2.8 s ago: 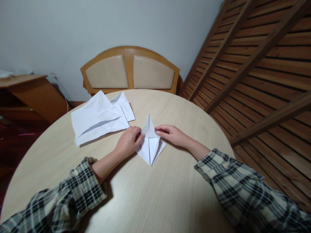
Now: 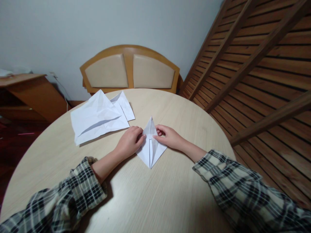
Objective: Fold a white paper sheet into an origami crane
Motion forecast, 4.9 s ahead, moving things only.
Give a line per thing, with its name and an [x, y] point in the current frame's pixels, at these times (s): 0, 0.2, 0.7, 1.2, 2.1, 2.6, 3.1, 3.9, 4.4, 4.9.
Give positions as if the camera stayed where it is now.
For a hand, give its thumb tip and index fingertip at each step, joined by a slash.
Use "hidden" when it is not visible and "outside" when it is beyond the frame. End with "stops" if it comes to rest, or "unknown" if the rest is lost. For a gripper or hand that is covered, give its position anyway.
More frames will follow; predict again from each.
white folded origami paper: [151, 144] [152, 144] [152, 145] [152, 144] [151, 144] [152, 145] [151, 145] [153, 146] [148, 146] [146, 136]
left hand: [144, 136]/[141, 140] [145, 136]/[141, 140] [146, 136]/[141, 140] [146, 137]/[141, 140] [147, 138]/[149, 131] [149, 140]/[150, 132] [151, 147]/[150, 132] [153, 145]/[147, 141] [147, 137]/[147, 141] [145, 134]/[146, 133]
right hand: [153, 137]/[151, 133] [153, 137]/[152, 133] [152, 141]/[153, 135] [153, 138]/[154, 135] [153, 137]/[150, 128] [153, 137]/[150, 130] [153, 138]/[150, 131] [154, 127]/[148, 134] [158, 124]/[150, 122] [152, 130]/[156, 132]

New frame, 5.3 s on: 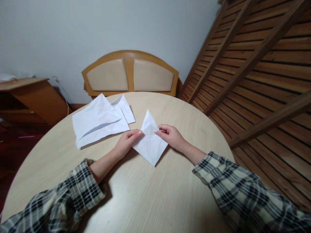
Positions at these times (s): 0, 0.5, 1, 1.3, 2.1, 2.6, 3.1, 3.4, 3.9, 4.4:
left hand: [143, 131]/[143, 140] [142, 136]/[142, 137] [148, 150]/[152, 142] [151, 157]/[152, 142] [152, 159]/[152, 143] [152, 157]/[152, 143] [152, 156]/[153, 135] [151, 156]/[152, 133] [149, 151]/[154, 136] [149, 148]/[152, 145]
right hand: [154, 132]/[153, 133] [156, 134]/[153, 127] [156, 135]/[153, 129] [157, 135]/[154, 133] [163, 140]/[159, 140] [160, 139]/[157, 138] [156, 138]/[157, 137] [154, 138]/[157, 139] stops

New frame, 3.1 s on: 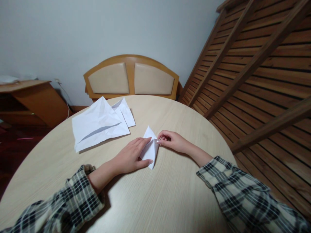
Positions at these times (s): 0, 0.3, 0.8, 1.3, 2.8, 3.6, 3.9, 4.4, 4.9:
left hand: [152, 161]/[154, 140] [152, 162]/[153, 137] [149, 157]/[154, 141] [149, 154]/[152, 150] [154, 170]/[154, 149] [155, 165]/[154, 144] [138, 141]/[140, 141] [141, 142]/[138, 146] [149, 162]/[143, 147]

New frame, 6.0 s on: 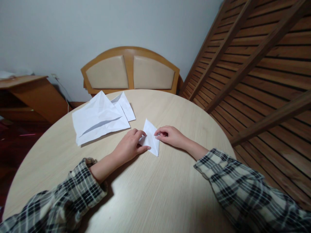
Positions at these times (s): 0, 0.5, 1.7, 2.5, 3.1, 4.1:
left hand: [148, 147]/[145, 137] [149, 148]/[150, 139] [148, 150]/[153, 143] [146, 143]/[143, 144] [143, 139]/[145, 132] [143, 139]/[144, 137]
right hand: [157, 137]/[155, 137] [157, 137]/[155, 137] [157, 137]/[154, 138] [152, 145]/[155, 146] [153, 140]/[156, 145] [154, 141]/[152, 142]

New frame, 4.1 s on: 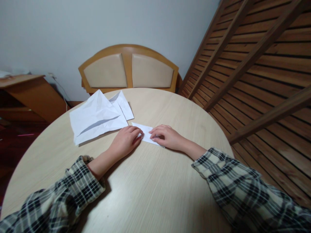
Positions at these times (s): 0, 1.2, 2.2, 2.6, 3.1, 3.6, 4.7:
left hand: [141, 137]/[142, 135] [143, 137]/[143, 133] [148, 149]/[145, 135] [148, 150]/[146, 134] [149, 150]/[145, 134] [144, 139]/[138, 134] [138, 143]/[139, 138]
right hand: [152, 139]/[150, 140] [151, 142]/[148, 143] [151, 142]/[148, 134] [151, 138]/[149, 133] [153, 134]/[154, 133] [155, 136]/[152, 138] [156, 142]/[152, 137]

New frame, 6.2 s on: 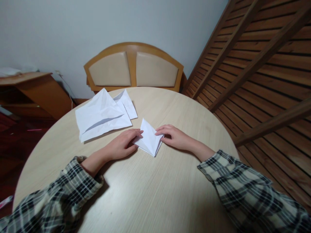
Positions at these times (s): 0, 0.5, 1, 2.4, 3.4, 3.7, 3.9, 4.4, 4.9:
white folded origami paper: [149, 138] [149, 138] [149, 137] [150, 136] [151, 137] [153, 137] [154, 138] [155, 140] [156, 140]
left hand: [136, 146]/[142, 138] [135, 143]/[143, 137] [136, 143]/[143, 136] [138, 133]/[136, 139] [137, 128]/[142, 134] [139, 132]/[145, 134] [141, 137]/[147, 135] [143, 141]/[148, 136] [144, 145]/[148, 136]
right hand: [161, 138]/[154, 136] [162, 137]/[153, 134] [161, 140]/[152, 134] [159, 129]/[168, 136] [160, 129]/[169, 135] [161, 128]/[168, 134] [161, 128]/[168, 134] [161, 129]/[165, 135] [160, 130]/[163, 136]

